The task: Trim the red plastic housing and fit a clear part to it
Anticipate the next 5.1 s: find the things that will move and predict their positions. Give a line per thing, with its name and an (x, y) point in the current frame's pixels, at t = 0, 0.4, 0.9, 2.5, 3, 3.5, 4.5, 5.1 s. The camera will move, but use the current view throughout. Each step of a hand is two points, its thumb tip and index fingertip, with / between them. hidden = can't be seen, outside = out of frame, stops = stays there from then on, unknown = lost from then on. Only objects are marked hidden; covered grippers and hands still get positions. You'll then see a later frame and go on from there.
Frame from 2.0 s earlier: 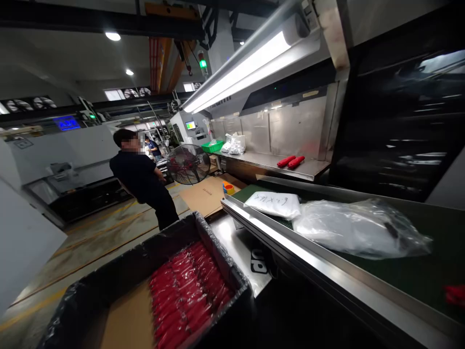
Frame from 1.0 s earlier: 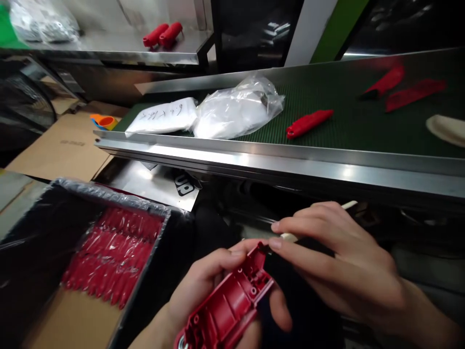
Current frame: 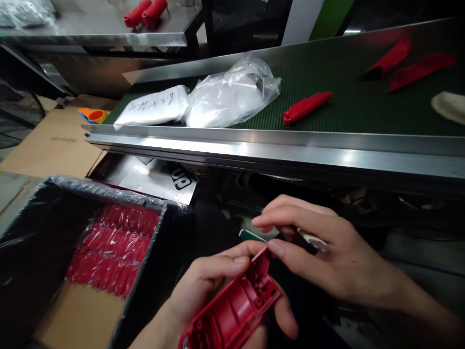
red plastic housing: (234, 310) (245, 273) (225, 222) hidden hidden (185, 216) (215, 214) (240, 219)
cream-handled trimming knife: (309, 238) (296, 208) (278, 248) (373, 105) (374, 116) stops
small clear plastic sleeve: hidden hidden hidden hidden hidden (238, 91) (234, 219) hidden
left hand: (250, 254)/(277, 260) (244, 221)/(271, 217) (208, 186)/(218, 169) unknown
right hand: (273, 244)/(258, 231) (259, 201)/(262, 211) (271, 276)/(241, 266) (356, 94)/(340, 97) (220, 114)/(223, 110) (230, 99)/(239, 106) (228, 226)/(238, 225) (241, 225)/(235, 223)

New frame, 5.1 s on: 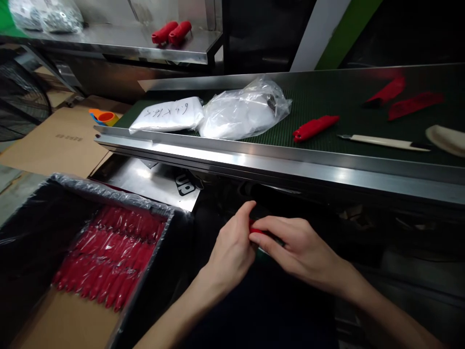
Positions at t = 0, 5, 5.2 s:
red plastic housing: (315, 127) (219, 219) (227, 186)
small clear plastic sleeve: hidden (248, 119) (229, 177)
left hand: (249, 236)/(251, 204) (222, 214)/(209, 199) (236, 176)/(217, 166)
right hand: (259, 235)/(253, 234) (243, 118)/(250, 125) (236, 169)/(236, 175)

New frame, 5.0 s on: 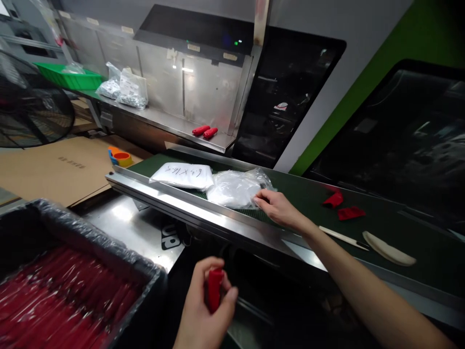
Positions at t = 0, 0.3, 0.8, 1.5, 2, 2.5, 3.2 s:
red plastic housing: (215, 289) (223, 252) (216, 287) (230, 290) (258, 313) (252, 309) (249, 316)
small clear plastic sleeve: (254, 200) (240, 247) (242, 300) (244, 325) (238, 319) (234, 322) (238, 322)
left hand: (233, 282)/(221, 265) (248, 249)/(231, 235) (237, 285)/(227, 273) (233, 308)/(230, 271) (221, 287)/(218, 286) (224, 294)/(225, 298) (229, 297)/(229, 302)
right hand: (251, 199)/(254, 203) (248, 242)/(245, 246) (234, 306)/(233, 303) (234, 303)/(231, 285) (290, 338)/(283, 329) (276, 348)/(270, 338) outside/(262, 348)

